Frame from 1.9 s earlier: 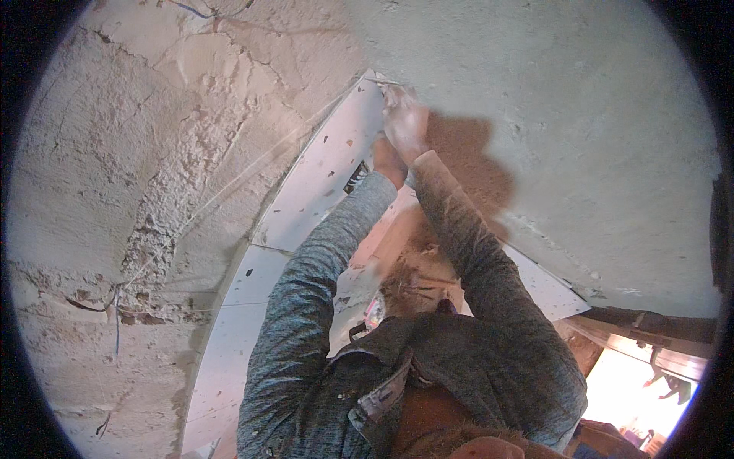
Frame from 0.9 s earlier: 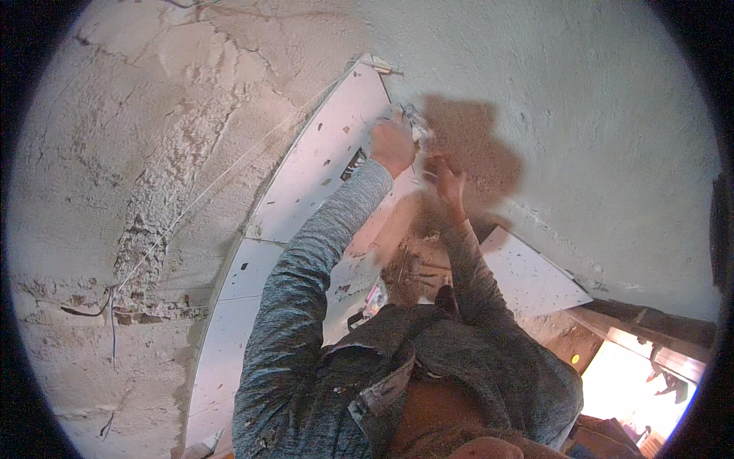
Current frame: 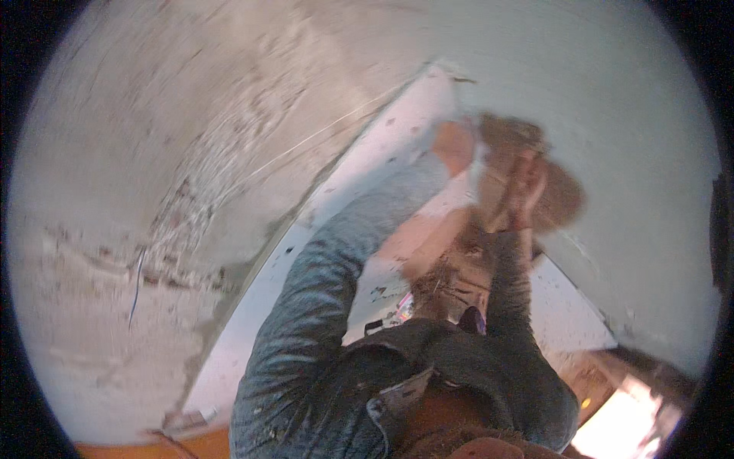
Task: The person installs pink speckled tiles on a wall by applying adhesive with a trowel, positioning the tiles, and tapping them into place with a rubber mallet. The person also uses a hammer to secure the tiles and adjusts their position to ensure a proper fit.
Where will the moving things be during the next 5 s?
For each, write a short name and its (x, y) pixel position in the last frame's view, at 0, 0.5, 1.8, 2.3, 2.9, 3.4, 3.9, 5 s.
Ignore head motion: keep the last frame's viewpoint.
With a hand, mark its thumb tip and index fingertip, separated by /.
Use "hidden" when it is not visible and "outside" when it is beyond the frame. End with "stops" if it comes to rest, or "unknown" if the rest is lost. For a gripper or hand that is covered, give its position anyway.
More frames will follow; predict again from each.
steel hammer with pale wooden handle: (518, 170) (495, 144) (483, 117) (479, 115) (482, 114) (475, 110) (477, 110) (502, 160)
left hand: (469, 122)/(459, 132) (463, 132)/(454, 130) (457, 151)/(457, 144) (463, 150)/(464, 148) (457, 155)/(459, 144) (462, 150)/(463, 141) (464, 153)/(464, 144) (478, 167)/(477, 161)
right hand: (527, 160)/(519, 154) (492, 130)/(498, 121) (470, 106)/(481, 94) (467, 104)/(476, 90) (470, 103)/(482, 92) (465, 98)/(477, 89) (468, 101)/(478, 89) (517, 132)/(513, 133)

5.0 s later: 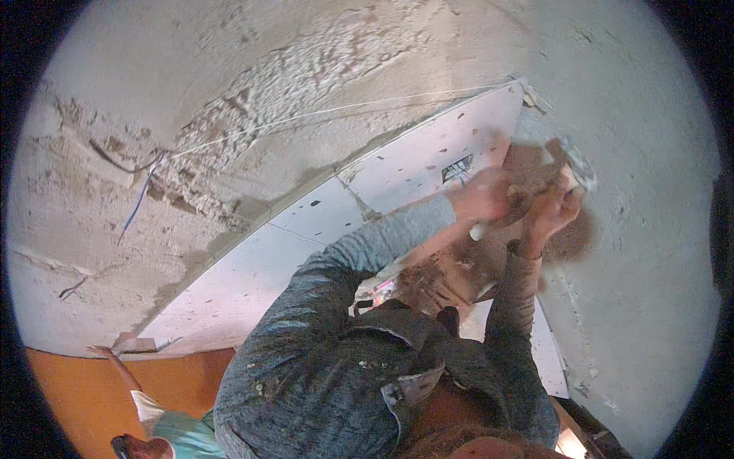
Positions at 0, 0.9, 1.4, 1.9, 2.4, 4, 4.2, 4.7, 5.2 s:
steel hammer with pale wooden handle: (539, 193) (501, 254) (451, 259) (446, 262) (459, 274) hidden hidden hidden hidden
gray rubber mallet with wooden handle: hidden hidden hidden hidden hidden (444, 284) (439, 282) (468, 245) (466, 233)
left hand: (512, 189)/(512, 183) (397, 219)/(370, 190) (375, 213)/(364, 183) (365, 210)/(359, 181) (369, 208)/(356, 179) unknown
right hand: (562, 174)/(558, 174) (520, 295)/(524, 272) (473, 294)/(478, 278) (461, 302)/(468, 279) (475, 312)/(475, 292) (437, 294)/(440, 292) (437, 292)/(438, 292) (459, 254)/(460, 251) (445, 248)/(447, 234)

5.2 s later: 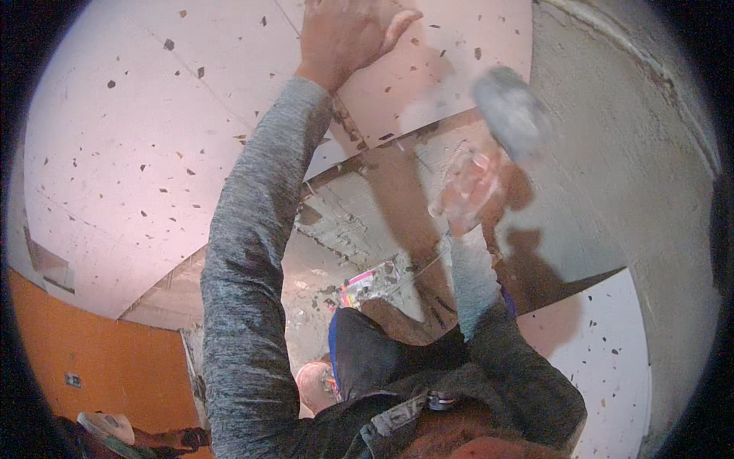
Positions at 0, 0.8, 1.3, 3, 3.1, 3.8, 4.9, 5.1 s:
gray rubber mallet with wooden handle: (497, 140) (427, 142) (488, 55) hidden hidden (468, 129) (526, 139) (501, 117)
left hand: (415, 12)/outside (407, 12)/outside (402, 5)/outside outside outside (354, 108)/(330, 43) (427, 72)/(395, 21) (424, 73)/(393, 22)
right hand: (455, 160)/(459, 139) (420, 170)/(422, 162) (475, 77)/(470, 76) unknown

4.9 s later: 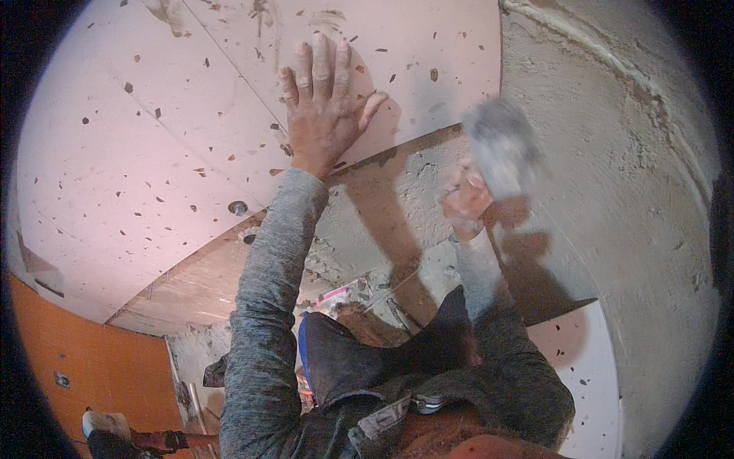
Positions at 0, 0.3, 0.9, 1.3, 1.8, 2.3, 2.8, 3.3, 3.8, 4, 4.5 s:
gray rubber mallet with wooden handle: (493, 163) (469, 138) (418, 138) (434, 116) (426, 127) (419, 157) (447, 157) outside outside outside (483, 130)
left hand: (382, 97)/(344, 47) (378, 99)/(341, 48) (341, 100)/(309, 56) (346, 102)/(302, 54) (349, 104)/(306, 58) (354, 97)/(312, 55) (299, 72)/(242, 32) (289, 21)/outside (294, 19)/outside (294, 13)/outside (295, 99)/(252, 49)
right hand: (454, 167)/(460, 147) (457, 164)/(462, 147) (421, 159)/(426, 144) (417, 145)/(424, 130) (415, 148)/(422, 133) (422, 180)/(416, 177) (434, 184)/(436, 185) outside outside outside (474, 161)/(468, 152)

